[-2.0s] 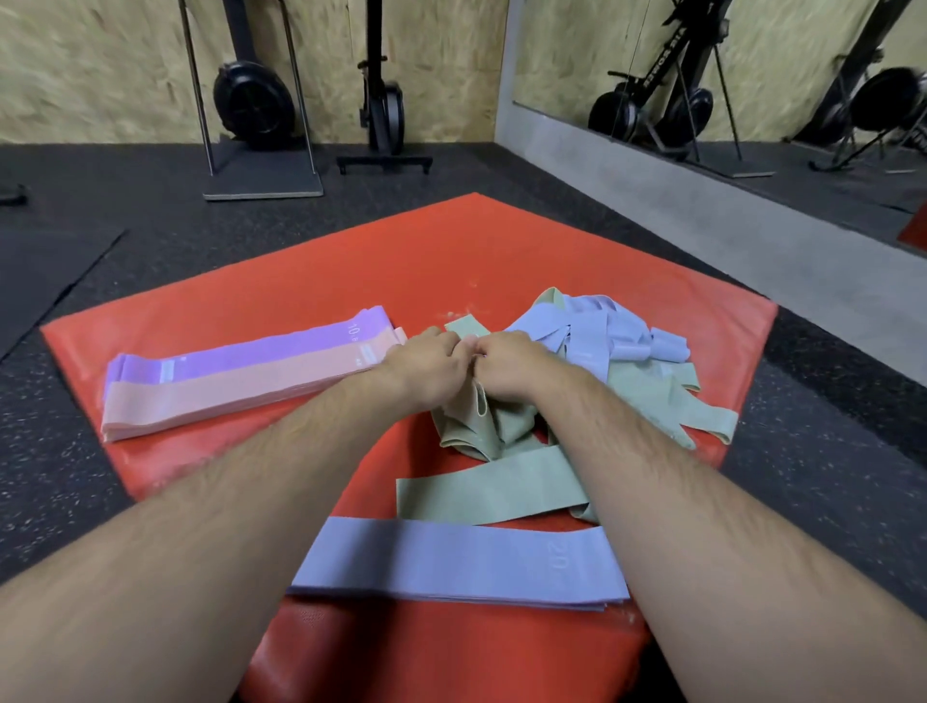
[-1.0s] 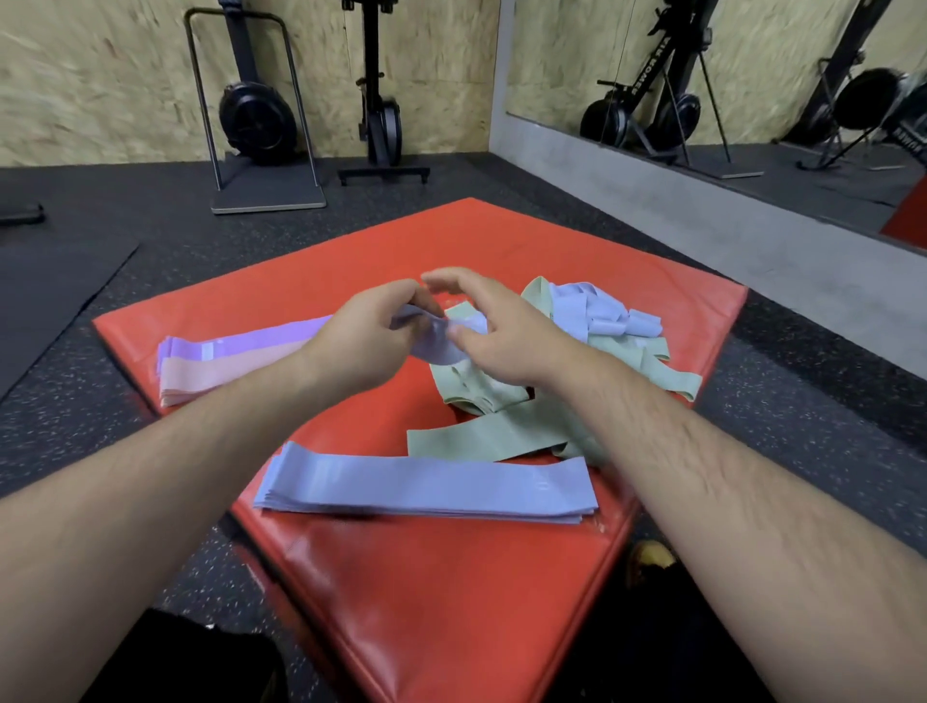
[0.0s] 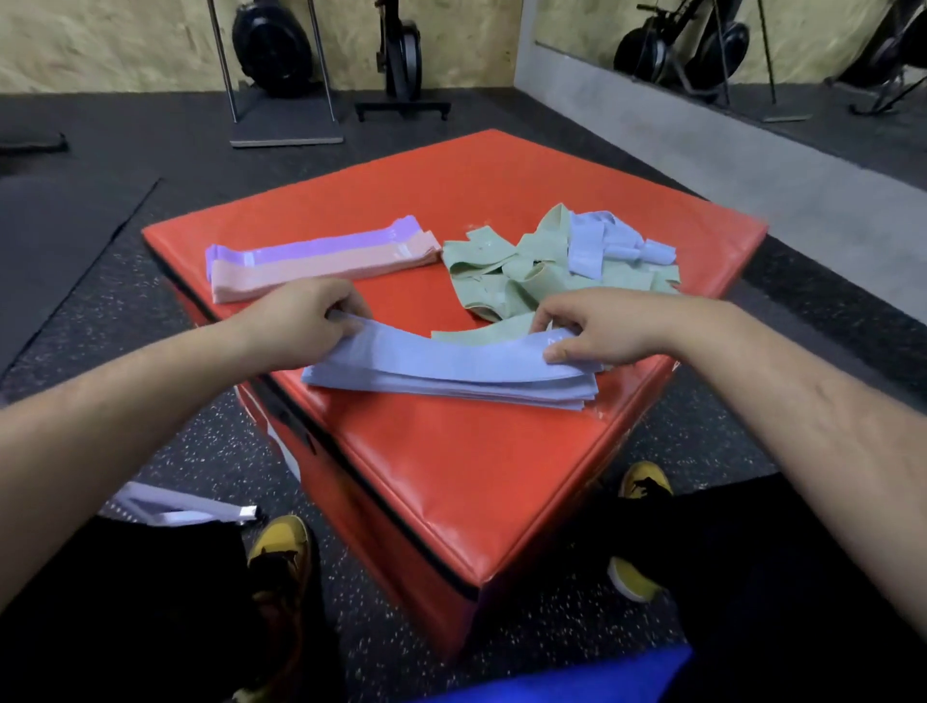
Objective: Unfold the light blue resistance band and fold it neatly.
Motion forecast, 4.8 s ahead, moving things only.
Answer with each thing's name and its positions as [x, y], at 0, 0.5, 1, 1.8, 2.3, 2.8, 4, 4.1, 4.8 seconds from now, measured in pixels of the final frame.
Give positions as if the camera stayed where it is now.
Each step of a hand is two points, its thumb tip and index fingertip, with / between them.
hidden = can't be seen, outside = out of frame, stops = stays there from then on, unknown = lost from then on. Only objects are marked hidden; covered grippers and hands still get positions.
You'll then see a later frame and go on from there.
light blue resistance band: [452, 358] [468, 370] [463, 376] [463, 376] [463, 376] [463, 376] hidden hidden hidden
light blue resistance band: [587, 244] [587, 244] [587, 244] [568, 216] [453, 259] [446, 258] [487, 374] [485, 373] [525, 378]
left hand: [347, 325]/[365, 323] [430, 395]/[434, 352] [540, 281]/[527, 259] [575, 210]/[565, 223] [424, 236]/[445, 221] [356, 231]/[376, 224] [442, 397]/[461, 355] [440, 398]/[459, 354] [526, 399]/[534, 374]
right hand: [543, 356]/[537, 339] [515, 401]/[504, 353] [557, 256]/[546, 250] [571, 225]/[569, 238] [469, 267]/[445, 216] [535, 255]/[525, 247] [546, 406]/[520, 359] [544, 403]/[520, 361] [572, 392]/[560, 376]

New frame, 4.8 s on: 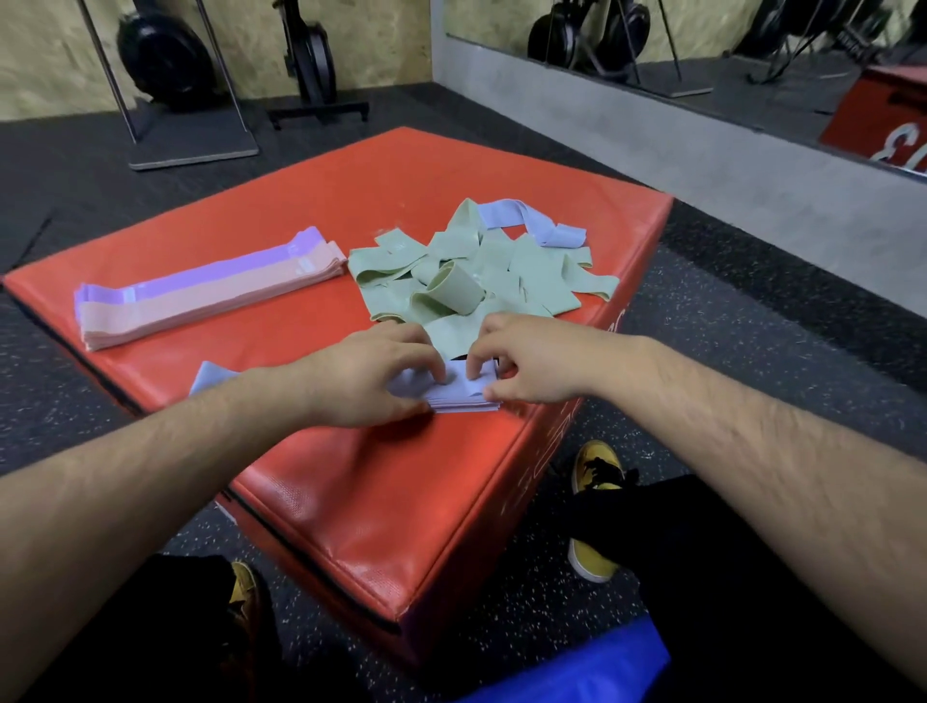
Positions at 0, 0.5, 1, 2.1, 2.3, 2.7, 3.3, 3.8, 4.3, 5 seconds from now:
light blue resistance band: [442, 386] [370, 392] [370, 392] [370, 392] [370, 392] [370, 392] [370, 392] [370, 392] [370, 392] hidden
light blue resistance band: [535, 222] [535, 222] [530, 214] [351, 206] [353, 196] [343, 257] [349, 261] [307, 222] [338, 342] [349, 386]
left hand: [436, 410]/[445, 381] [499, 255]/[501, 234] [510, 233]/[512, 223] [343, 116]/[297, 61] [313, 127]/[273, 68] [316, 141]/[327, 133] [303, 157]/[320, 133] [227, 152]/[233, 152] [217, 334]/[193, 325] [296, 429]/[304, 358]
right hand: [484, 394]/[471, 379] [522, 243]/[514, 244] [546, 237]/[542, 253] [379, 129]/[380, 100] [369, 163]/[380, 118] [356, 171]/[338, 156] [357, 185]/[347, 145] [338, 270]/[359, 266] [433, 316]/[435, 312] [414, 410]/[397, 364]

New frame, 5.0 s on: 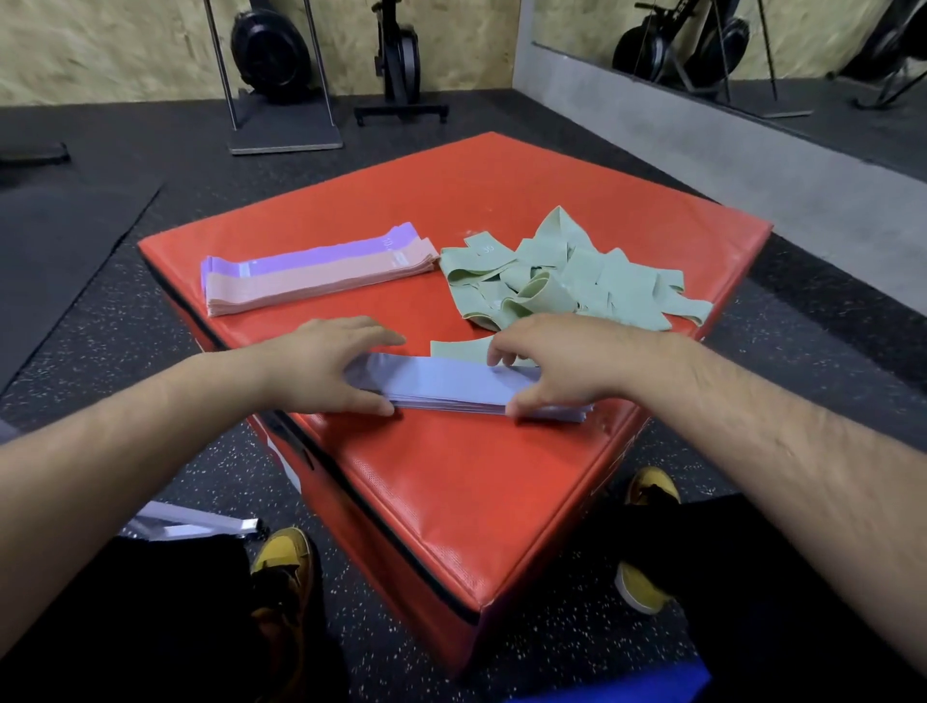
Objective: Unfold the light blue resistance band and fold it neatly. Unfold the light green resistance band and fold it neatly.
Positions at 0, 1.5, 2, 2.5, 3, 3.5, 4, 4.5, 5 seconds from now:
stack of light blue resistance bands: [446, 388] [453, 404] [434, 383] [327, 298] [336, 297] [345, 293] stops
pile of light green resistance bands: [561, 281] [561, 281] [561, 281] [561, 281] [561, 281] [561, 281] [570, 240] [592, 210] [576, 260]
left hand: [398, 412]/[401, 346] [387, 423]/[375, 383] [321, 400]/[293, 382] [239, 310]/[234, 318] [260, 309]/[218, 300] [265, 307]/[250, 303] [523, 360]/[534, 278] [544, 208]/[562, 181] [565, 237]/[551, 222]
right hand: [505, 410]/[490, 363] [522, 425]/[515, 379] [550, 391]/[562, 370] [415, 267]/[428, 255] [431, 271]/[446, 253] [422, 264]/[424, 260] [546, 362]/[544, 282] [599, 225]/[591, 168] [589, 244]/[582, 221]

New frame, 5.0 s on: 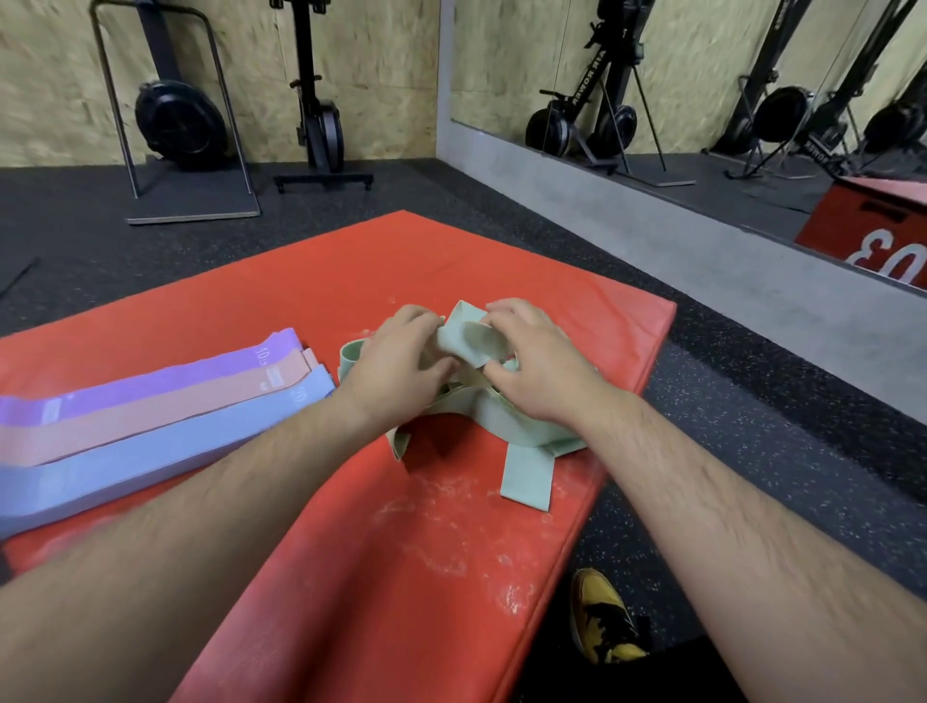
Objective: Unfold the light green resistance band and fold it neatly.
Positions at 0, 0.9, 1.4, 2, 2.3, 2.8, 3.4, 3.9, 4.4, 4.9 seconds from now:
pile of light green resistance bands: [475, 380] [459, 361] stops
light green resistance band: [471, 338] [398, 337] [366, 396] [367, 530] [359, 539] [373, 540] stops
light green resistance band: hidden hidden hidden hidden hidden [493, 422] [541, 414] [468, 385] [359, 416] [363, 439]
left hand: [458, 358]/[443, 339] [380, 333]/[386, 304] [217, 387]/[224, 352] [200, 547]/[221, 531] [191, 549]/[214, 541] [415, 535]/[419, 517] [514, 449]/[523, 395] [465, 369]/[457, 348] [295, 392]/[283, 404] [203, 445]/[186, 454]
right hand: [487, 363]/[478, 336] [364, 376]/[389, 289] [420, 421]/[437, 410] [481, 529]/[462, 500] [490, 554]/[474, 523] [569, 527]/[568, 503] [590, 429]/[578, 420] [454, 366]/[456, 345] [340, 443]/[347, 416] [461, 441]/[466, 418]

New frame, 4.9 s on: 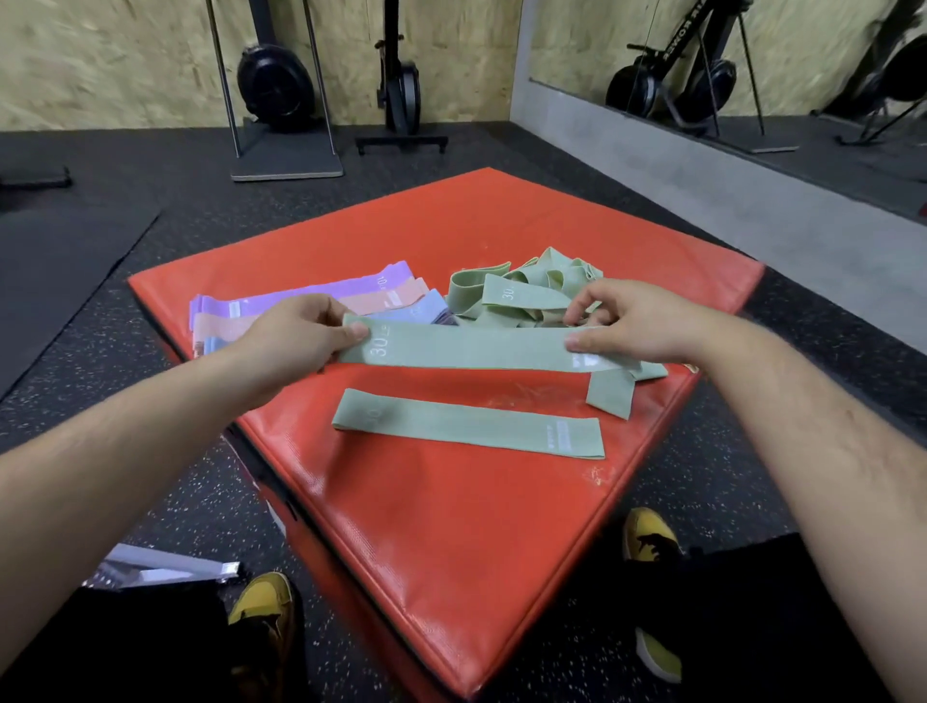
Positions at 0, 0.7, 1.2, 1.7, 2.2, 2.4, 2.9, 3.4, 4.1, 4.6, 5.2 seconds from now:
light green resistance band: [471, 348] [478, 417] [504, 422] [467, 428] [467, 428] [467, 428] [467, 428] hidden hidden hidden hidden
light green resistance band: hidden hidden [641, 362] [641, 362] [616, 345] [592, 327] [506, 329] [473, 414] [507, 420] [476, 430] [476, 430]
left hand: [366, 328]/[356, 332] [401, 410]/[401, 390] [494, 443]/[501, 418] [605, 407]/[596, 387] [592, 335]/[593, 338] [584, 329]/[571, 325] [427, 295]/[423, 297] [373, 398]/[379, 379] [467, 441]/[477, 410] [593, 379]/[597, 344] [593, 351]/[605, 334]
right hand: [564, 343]/[568, 327] [582, 411]/[557, 395] [572, 457]/[554, 419] [623, 413]/[621, 395] [607, 363]/[611, 357] [589, 344]/[589, 348] [589, 350]/[592, 348] [559, 410]/[560, 410] [576, 459]/[554, 414] [625, 376]/[615, 364] [623, 332]/[612, 320]

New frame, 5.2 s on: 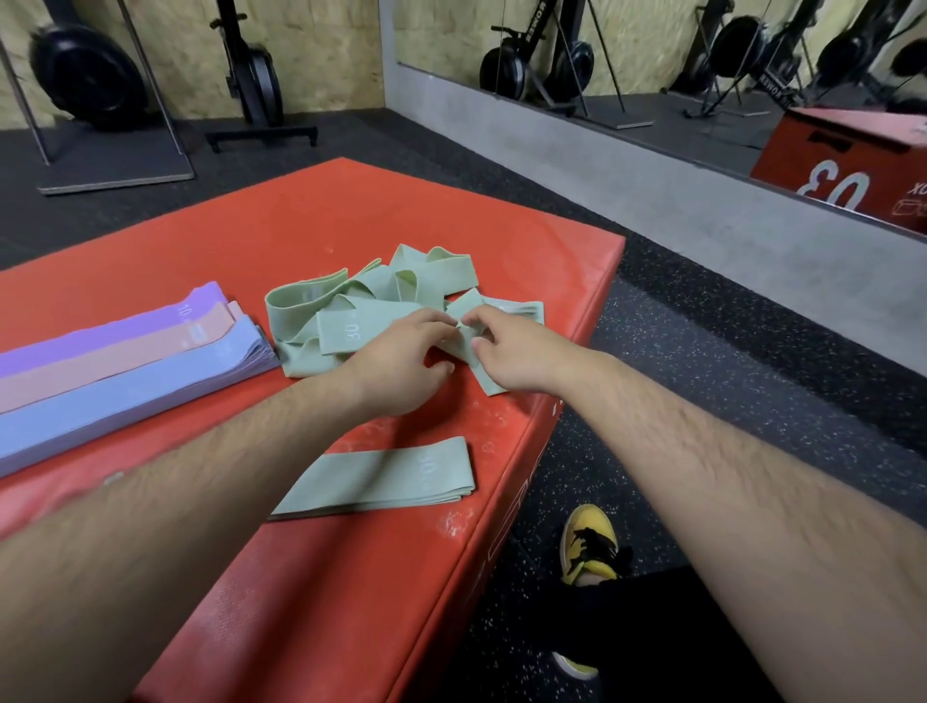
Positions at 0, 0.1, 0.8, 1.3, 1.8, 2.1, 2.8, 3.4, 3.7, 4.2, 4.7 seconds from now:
light green resistance band: [468, 322] [464, 321] [442, 241] [318, 301] [295, 364] [298, 445] [336, 474] [321, 479] stops
light green resistance band: hidden hidden hidden hidden hidden [380, 352] [380, 352] [380, 352] [380, 352] [369, 350] [307, 399]
left hand: [443, 366]/[457, 343] [444, 371]/[458, 344] [392, 227]/[384, 220] [254, 258]/[212, 205] [131, 315]/[115, 304] [135, 440]/[114, 422] [259, 553]/[287, 463] [348, 406]/[347, 358] [356, 361]/[339, 331] [336, 361]/[357, 328] [265, 383]/[272, 366]
right hand: [476, 338]/[466, 324] [466, 334]/[466, 331] [448, 225]/[447, 209] [338, 292]/[310, 266] [370, 405]/[375, 369] [422, 437]/[408, 426] [437, 527]/[404, 432] [382, 432]/[386, 382] [383, 416]/[377, 371] [389, 363]/[369, 335] [288, 392]/[308, 383]

